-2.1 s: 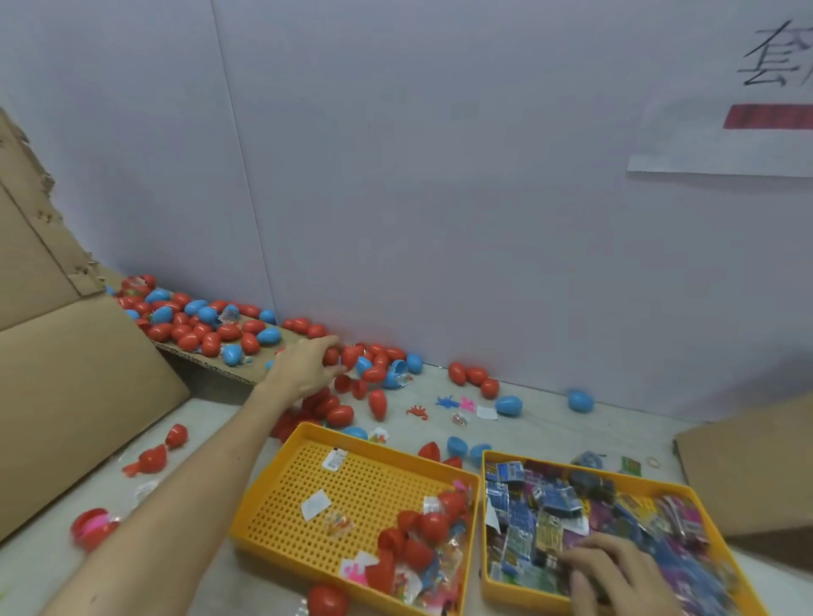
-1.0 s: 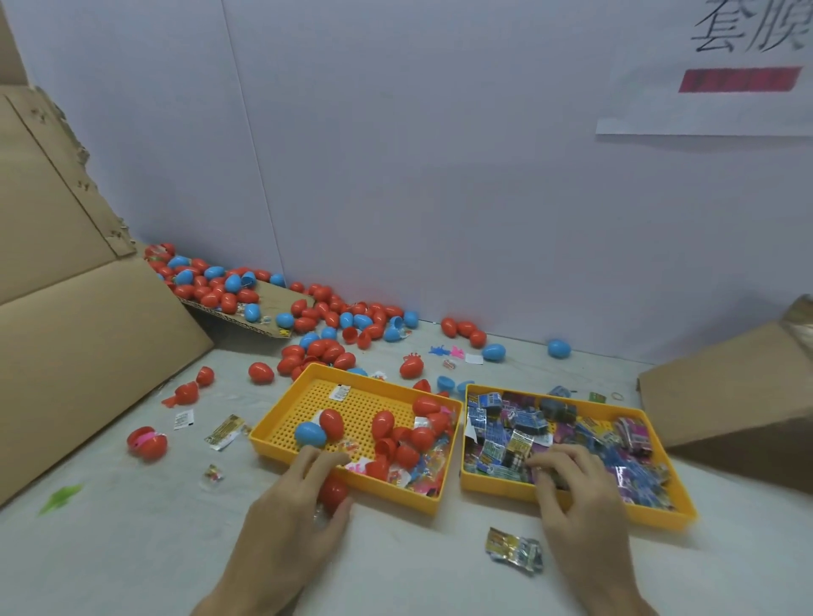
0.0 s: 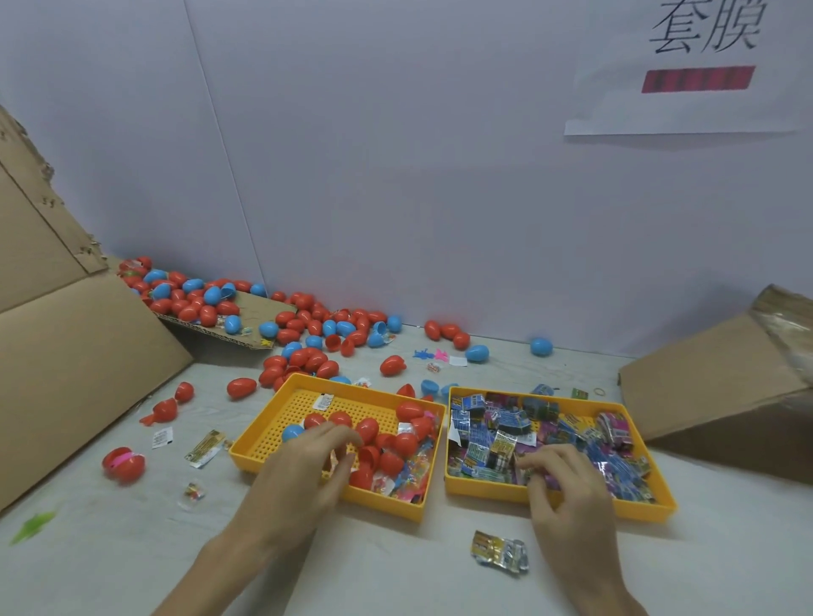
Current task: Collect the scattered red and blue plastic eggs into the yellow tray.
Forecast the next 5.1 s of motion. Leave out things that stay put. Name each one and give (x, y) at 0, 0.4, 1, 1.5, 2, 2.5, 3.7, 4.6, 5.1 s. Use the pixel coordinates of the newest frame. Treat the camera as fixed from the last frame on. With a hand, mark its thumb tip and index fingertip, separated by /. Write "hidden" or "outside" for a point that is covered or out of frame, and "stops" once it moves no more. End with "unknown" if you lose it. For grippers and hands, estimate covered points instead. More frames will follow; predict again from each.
open red plastic egg shells: (384, 455) (384, 455) (362, 440) (406, 379) (411, 385) stops
left hand: (354, 458)/(367, 448) (382, 487)/(381, 440) (366, 439)/(371, 415) (391, 372)/(412, 339) (405, 465)/(413, 426) (384, 469)/(393, 458) (406, 388)/(408, 373) (419, 401)/(427, 379) (363, 404)/(372, 402)

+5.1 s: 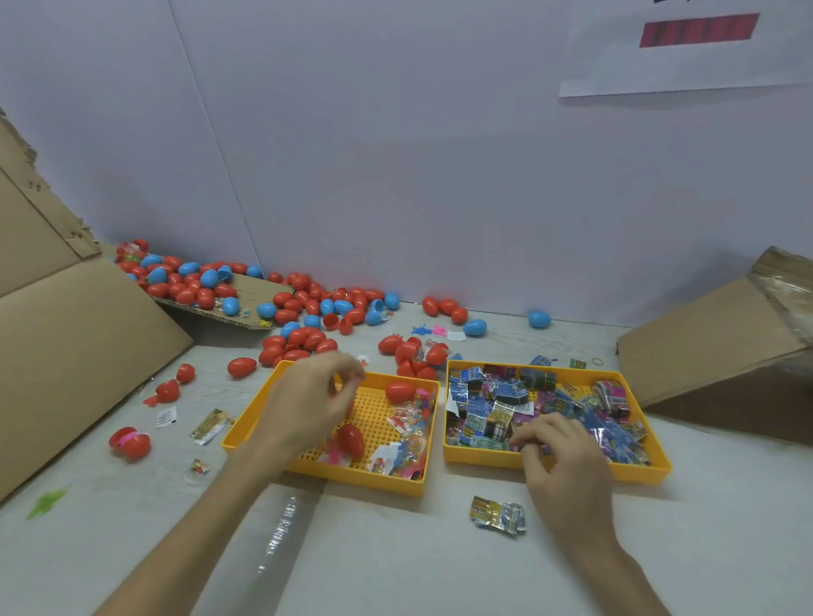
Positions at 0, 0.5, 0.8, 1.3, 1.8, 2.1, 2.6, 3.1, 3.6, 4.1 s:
yellow perforated tray: (335, 429) (341, 446) (344, 471) (373, 477) stops
red plastic egg: (241, 367) (241, 367) (241, 367) (243, 368) (238, 354) (283, 423) (303, 434) (303, 434) hidden hidden
blue plastic egg: (335, 363) (335, 363) (335, 363) (333, 364) (352, 399) (365, 424) (376, 440) (376, 440) hidden hidden
red plastic egg: hidden hidden hidden (319, 349) (330, 342) (342, 406) (362, 422) (362, 422) (362, 422) hidden
left hand: (359, 378)/(368, 375) (371, 528)/(393, 499) (371, 582)/(394, 548) (256, 368)/(260, 333) (262, 345)/(260, 323) (303, 429)/(318, 395) (262, 344)/(271, 323) (283, 349)/(284, 340) (304, 316)/(306, 302) (289, 314)/(300, 308)
right hand: (530, 446)/(514, 450) (488, 442)/(475, 444) (368, 442)/(355, 423) (326, 363)/(335, 329) (322, 344)/(329, 333) (329, 379)/(334, 388) (304, 342)/(307, 337) (350, 299)/(344, 292) (340, 314)/(330, 308) (329, 329)/(328, 328)

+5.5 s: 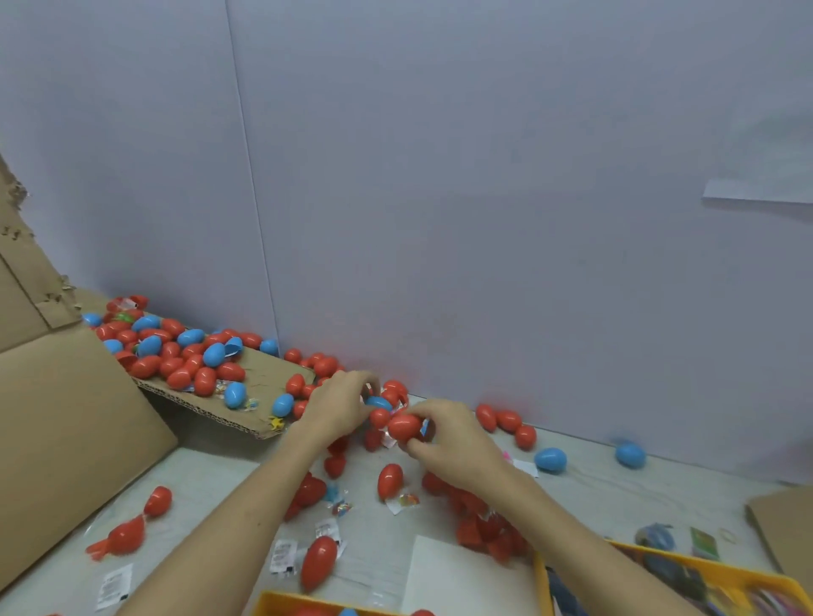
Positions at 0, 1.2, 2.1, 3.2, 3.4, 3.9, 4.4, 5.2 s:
blue plastic egg: (550, 460) (550, 460) (550, 460) (548, 461) (563, 447) (568, 448) outside outside
blue plastic egg: (630, 455) (630, 455) (630, 455) (630, 455) (630, 455) (592, 453) (555, 513) outside
red plastic egg: (486, 418) (486, 418) (439, 413) hidden hidden hidden hidden hidden
red plastic egg: (509, 420) (490, 426) hidden hidden hidden hidden hidden hidden
left hand: (370, 404)/(375, 391) (337, 411)/(339, 382) (383, 406)/(374, 384) outside/(416, 600) outside/(393, 574) (257, 567)/(302, 504) outside outside
right hand: (410, 440)/(401, 438) (482, 428)/(476, 412) (439, 425)/(437, 405) (545, 470)/(541, 424) (567, 458)/(567, 443) (567, 463)/(565, 451) outside outside

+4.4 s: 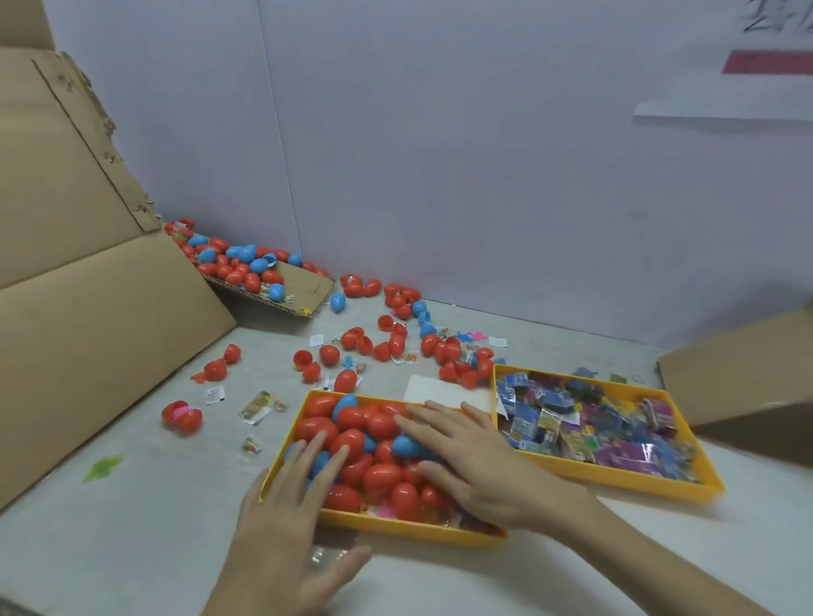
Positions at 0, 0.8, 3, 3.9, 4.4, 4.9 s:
blue plastic egg: (409, 446) (405, 426) (405, 426) hidden hidden hidden
blue plastic egg: (512, 363) (437, 434) (437, 434) hidden hidden hidden
left hand: (373, 545)/(341, 439) (252, 438)/(237, 393) unknown
right hand: (419, 455)/(394, 411) (581, 441)/(569, 418) unknown

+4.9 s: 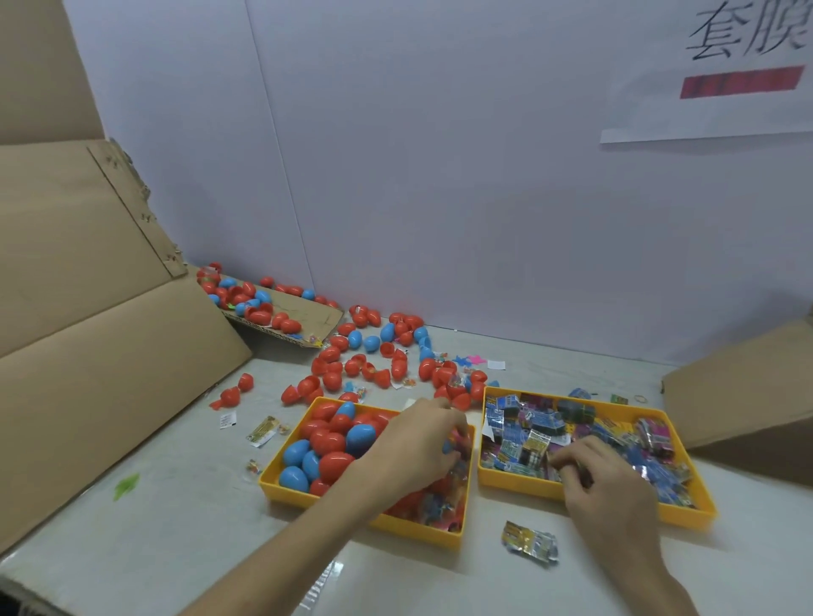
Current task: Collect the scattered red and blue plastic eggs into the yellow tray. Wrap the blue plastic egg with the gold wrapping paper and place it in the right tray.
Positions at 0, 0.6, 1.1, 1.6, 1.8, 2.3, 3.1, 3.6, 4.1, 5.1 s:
gold wrapper: (521, 540) (521, 540) (521, 540) (521, 540) (521, 540) (521, 540) (521, 540) (518, 538) (540, 549) (542, 548)
left hand: (457, 443)/(467, 423) (417, 351)/(424, 336) (384, 527)/(389, 510) (406, 571)/(406, 554) (405, 557)/(402, 525) (394, 548)/(392, 540) (394, 537)/(399, 521) (468, 544)/(463, 531) (530, 554)/(548, 498) (535, 560)/(554, 518)
right hand: (568, 473)/(553, 473) (566, 474)/(552, 473) (563, 472)/(549, 465) (563, 480)/(554, 468) (563, 478)/(553, 464) (588, 467)/(572, 461) (533, 542)/(526, 528) (530, 552)/(530, 550) (548, 567)/(529, 551) (560, 555)/(550, 557)

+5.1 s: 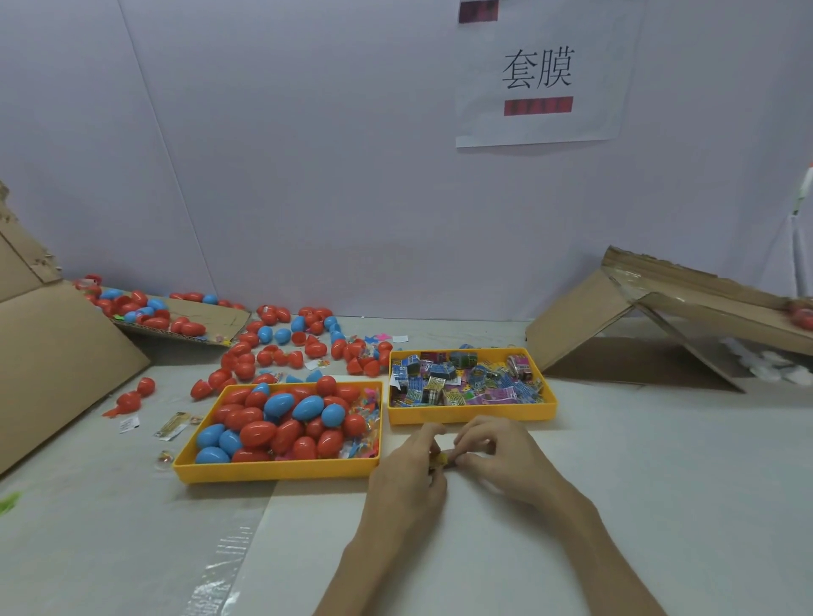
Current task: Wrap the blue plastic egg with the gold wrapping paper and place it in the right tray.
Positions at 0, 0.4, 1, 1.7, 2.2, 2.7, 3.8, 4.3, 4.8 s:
gold wrapper: (445, 458) (466, 455) (453, 443) (441, 439) (446, 430) (442, 438) (447, 451) (442, 422) (442, 423)
left hand: (438, 465)/(449, 429) (438, 463)/(447, 430) (447, 448)/(447, 455) (443, 445)/(438, 435) (451, 437)/(425, 402) (458, 441)/(446, 439) (454, 432)/(453, 452) (436, 424)/(449, 434) (443, 432)/(457, 426)
right hand: (457, 458)/(449, 458) (477, 443)/(469, 450) (454, 435)/(455, 427) (444, 428)/(441, 433) (441, 427)/(436, 422) (441, 430)/(432, 428) (440, 428)/(437, 441) (465, 403)/(457, 426) (444, 426)/(445, 425)

